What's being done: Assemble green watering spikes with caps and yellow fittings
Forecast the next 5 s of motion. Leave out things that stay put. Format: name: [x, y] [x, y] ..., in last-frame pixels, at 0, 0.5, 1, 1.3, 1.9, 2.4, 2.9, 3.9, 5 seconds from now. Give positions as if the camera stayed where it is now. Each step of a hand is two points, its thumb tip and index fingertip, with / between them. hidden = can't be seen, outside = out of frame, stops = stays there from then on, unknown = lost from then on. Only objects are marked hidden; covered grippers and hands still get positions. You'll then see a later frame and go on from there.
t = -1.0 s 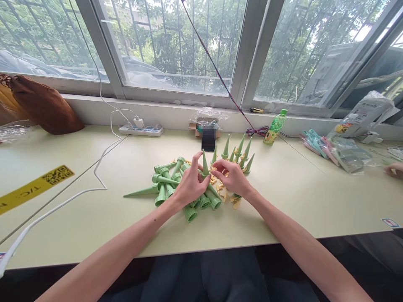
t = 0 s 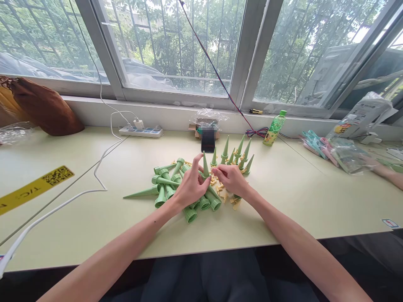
left hand: [211, 178]/[206, 155] [212, 178]/[206, 155] [211, 176]/[205, 155] [212, 178]/[207, 156] [211, 178]/[207, 157] [210, 176]/[206, 160] [211, 174]/[212, 170] [211, 173]/[212, 173] [209, 175]/[211, 176]
right hand: [213, 169]/[220, 180] [212, 172]/[215, 177] [211, 173]/[212, 172] [213, 169]/[223, 181] [212, 170]/[220, 179] [211, 172]/[213, 172] [213, 171]/[213, 172] [214, 171]/[212, 172] [212, 173]/[214, 176]

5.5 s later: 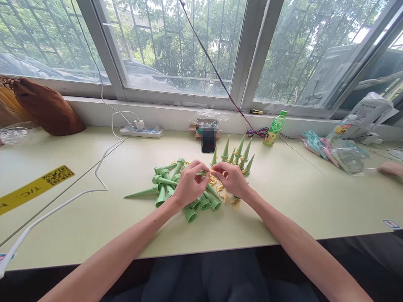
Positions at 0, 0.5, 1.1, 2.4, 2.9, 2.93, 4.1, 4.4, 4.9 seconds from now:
right hand: [212, 172]/[212, 173] [213, 172]/[212, 173] [213, 173]/[214, 176] [211, 175]/[212, 177] [212, 175]/[214, 179] stops

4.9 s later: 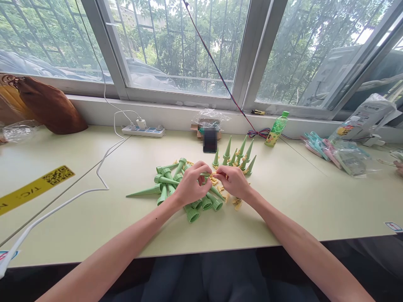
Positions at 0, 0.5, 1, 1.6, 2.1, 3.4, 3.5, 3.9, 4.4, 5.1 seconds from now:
green watering spike: [205, 174] [203, 174] [203, 174] [203, 174] [203, 174] [204, 165] stops
left hand: [209, 180]/[213, 178] [208, 177]/[212, 178] [207, 175]/[212, 178] [206, 175]/[211, 179] [208, 176]/[212, 177] [209, 170]/[207, 162] [210, 171]/[208, 162] [209, 172]/[208, 162] [211, 170]/[209, 163] [210, 171]/[209, 169]
right hand: [215, 174]/[219, 180] [215, 174]/[219, 179] [215, 174]/[220, 179] [214, 175]/[220, 180] [215, 173]/[219, 178] [211, 175]/[217, 180] [211, 176]/[217, 180] [210, 176]/[216, 180] [214, 172]/[219, 179] [219, 165]/[228, 177]

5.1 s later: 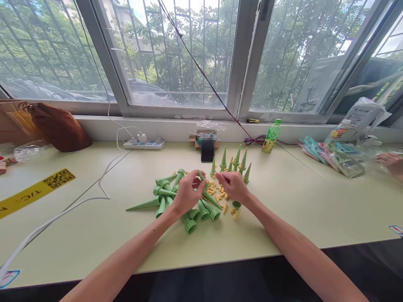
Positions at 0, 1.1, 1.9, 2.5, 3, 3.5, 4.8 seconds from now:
green watering spike: [201, 177] [203, 177] [213, 146] [215, 157] stops
small yellow fitting: [205, 182] [207, 181] [218, 147] [218, 159] [219, 158] [219, 158] hidden
left hand: [208, 181]/[207, 179] [207, 181]/[207, 180] [219, 141]/[213, 148] [221, 153]/[212, 159] [216, 158]/[212, 155] [191, 172]/[198, 170] [197, 174]/[201, 173]
right hand: [216, 174]/[226, 186] [212, 183]/[216, 188] [209, 184]/[219, 192] [207, 187]/[216, 195] [209, 185]/[219, 193] [217, 178]/[220, 185] [201, 180]/[204, 182]

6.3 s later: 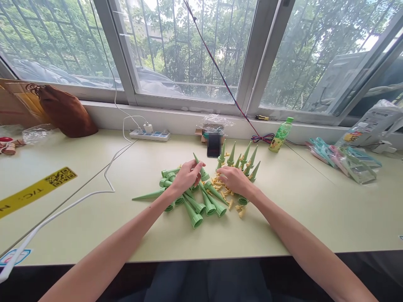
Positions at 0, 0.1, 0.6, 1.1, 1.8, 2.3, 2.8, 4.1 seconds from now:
right hand: [220, 177]/[218, 177] [220, 177]/[217, 176] [218, 178]/[215, 175] [219, 177]/[215, 174] [223, 176]/[218, 173] [228, 174]/[221, 172] [227, 175]/[221, 175] [220, 171]/[215, 175]

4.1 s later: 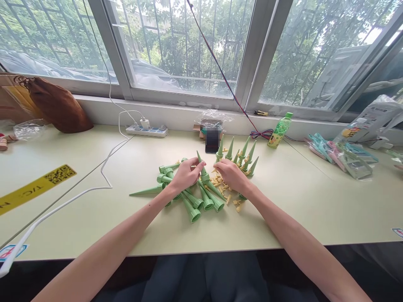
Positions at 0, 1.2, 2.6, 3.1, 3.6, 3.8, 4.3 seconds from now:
green watering spike: [202, 168] [203, 168] [208, 165] [209, 166] [210, 170] [212, 169] [214, 165]
small yellow fitting: [215, 167] [213, 167] [215, 167] [215, 167] [217, 166] [218, 165] [221, 162]
left hand: [207, 163]/[207, 167] [209, 165]/[203, 171] [213, 174]/[212, 163] [212, 176]/[212, 168] [214, 176]/[215, 171] [214, 176]/[216, 172] [208, 165]/[213, 167]
right hand: [218, 167]/[213, 171] [217, 169]/[211, 169] [216, 168]/[214, 168] [216, 168]/[214, 169] [218, 166]/[216, 171] [219, 165]/[217, 171] [224, 162]/[222, 167]

